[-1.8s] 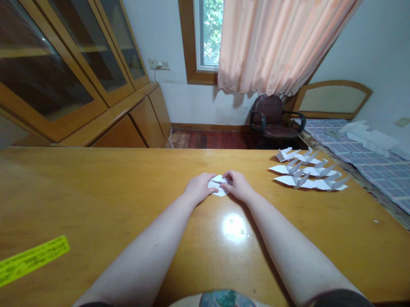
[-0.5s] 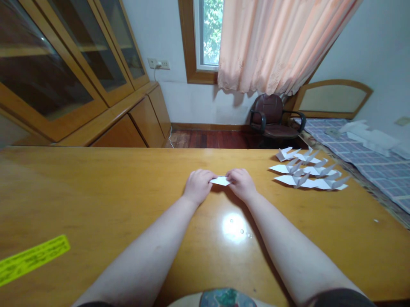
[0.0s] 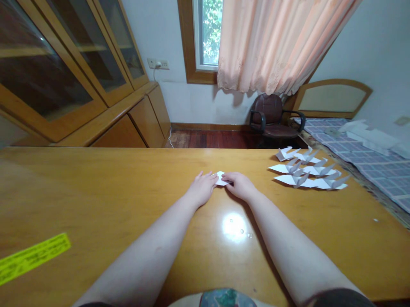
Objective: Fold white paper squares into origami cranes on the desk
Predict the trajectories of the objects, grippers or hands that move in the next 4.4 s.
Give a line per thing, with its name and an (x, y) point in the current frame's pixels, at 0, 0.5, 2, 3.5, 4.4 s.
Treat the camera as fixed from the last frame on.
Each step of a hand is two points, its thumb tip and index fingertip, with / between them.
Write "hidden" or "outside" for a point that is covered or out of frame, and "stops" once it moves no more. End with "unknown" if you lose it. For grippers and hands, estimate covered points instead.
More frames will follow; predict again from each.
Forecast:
left hand: (215, 184)/(221, 178) (217, 187)/(217, 174) (213, 181)/(211, 181) (214, 182)/(214, 182) (214, 183)/(214, 183)

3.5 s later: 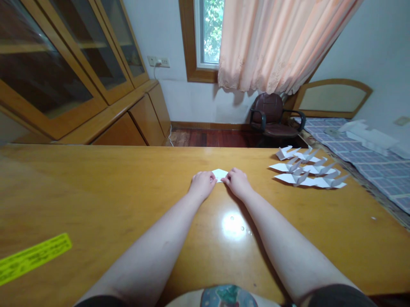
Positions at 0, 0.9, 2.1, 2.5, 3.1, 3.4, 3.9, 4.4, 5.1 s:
left hand: (215, 180)/(214, 180) (215, 181)/(215, 181) (220, 195)/(218, 186) (222, 195)/(217, 184) (227, 196)/(221, 180) (223, 187)/(220, 179) (222, 185)/(221, 179) (221, 183)/(218, 175) (217, 182)/(218, 179)
right hand: (222, 179)/(226, 181) (223, 179)/(227, 182) (222, 179)/(227, 182) (225, 182)/(228, 179) (235, 174)/(230, 172) (230, 173)/(224, 171) (233, 175)/(224, 168) (228, 177)/(223, 174) (222, 179)/(224, 181)

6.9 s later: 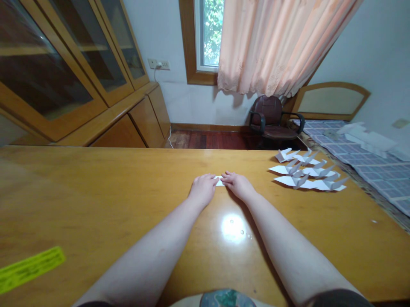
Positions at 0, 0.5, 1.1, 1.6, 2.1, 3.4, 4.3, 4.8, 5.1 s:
left hand: (216, 184)/(220, 180) (219, 186)/(219, 181) (217, 178)/(211, 165) (218, 177)/(215, 174) (217, 182)/(209, 164) (216, 183)/(218, 182) stops
right hand: (224, 184)/(218, 180) (222, 186)/(216, 184) (224, 180)/(222, 181) (223, 178)/(223, 184) (223, 182)/(225, 188) (223, 181)/(223, 182) (221, 185)/(224, 188) stops

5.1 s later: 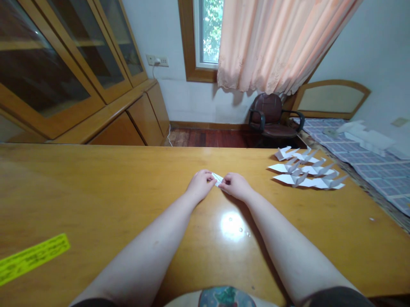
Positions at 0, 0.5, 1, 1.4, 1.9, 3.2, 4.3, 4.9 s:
left hand: (215, 180)/(215, 183) (215, 182)/(216, 183) (216, 180)/(215, 183) (216, 181)/(214, 183) (216, 181)/(214, 183) (220, 193)/(218, 186) (217, 195)/(211, 190) (225, 199)/(218, 181)
right hand: (220, 185)/(224, 188) (222, 181)/(224, 182) (223, 181)/(226, 183) (223, 180)/(225, 183) (222, 181)/(226, 184) (221, 181)/(228, 183) (221, 181)/(227, 183) (226, 183)/(231, 180)

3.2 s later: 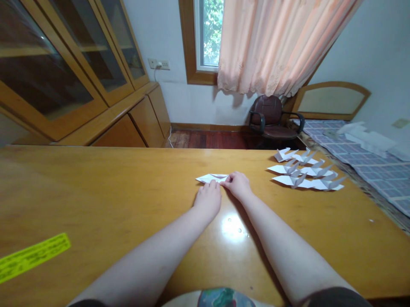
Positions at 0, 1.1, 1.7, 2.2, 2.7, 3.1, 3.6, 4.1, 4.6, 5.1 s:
left hand: (219, 194)/(218, 186) (216, 196)/(210, 191) (225, 200)/(218, 182) (227, 200)/(221, 182) (225, 195)/(218, 179) (213, 182)/(215, 178) (217, 187)/(217, 173) (218, 184)/(214, 169) (220, 179)/(219, 175) (220, 177)/(222, 176)
right hand: (220, 182)/(227, 184) (221, 182)/(227, 184) (226, 184)/(231, 182) (230, 179)/(231, 178) (223, 180)/(220, 180) (224, 180)/(221, 182) (221, 180)/(221, 174) (222, 179)/(221, 179) stops

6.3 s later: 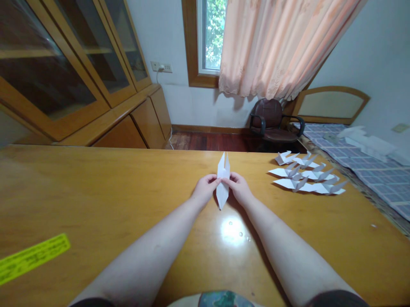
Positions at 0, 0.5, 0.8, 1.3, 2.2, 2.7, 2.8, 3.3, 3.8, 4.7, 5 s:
left hand: (223, 179)/(222, 180) (223, 179)/(218, 176) (222, 179)/(222, 183) (227, 187)/(226, 183) (217, 175)/(221, 177) (213, 175)/(220, 175) (213, 174)/(219, 175) (216, 176)/(221, 177) (220, 181)/(226, 182) (224, 180)/(224, 183) (223, 180)/(222, 184)
right hand: (222, 179)/(223, 179) (222, 179)/(222, 182) (224, 177)/(225, 186) (222, 178)/(230, 185) (222, 185)/(216, 180) (221, 191)/(215, 180) (222, 191)/(215, 180) (221, 187)/(217, 182) (223, 179)/(223, 182) (223, 180)/(225, 181) (225, 176)/(230, 177)

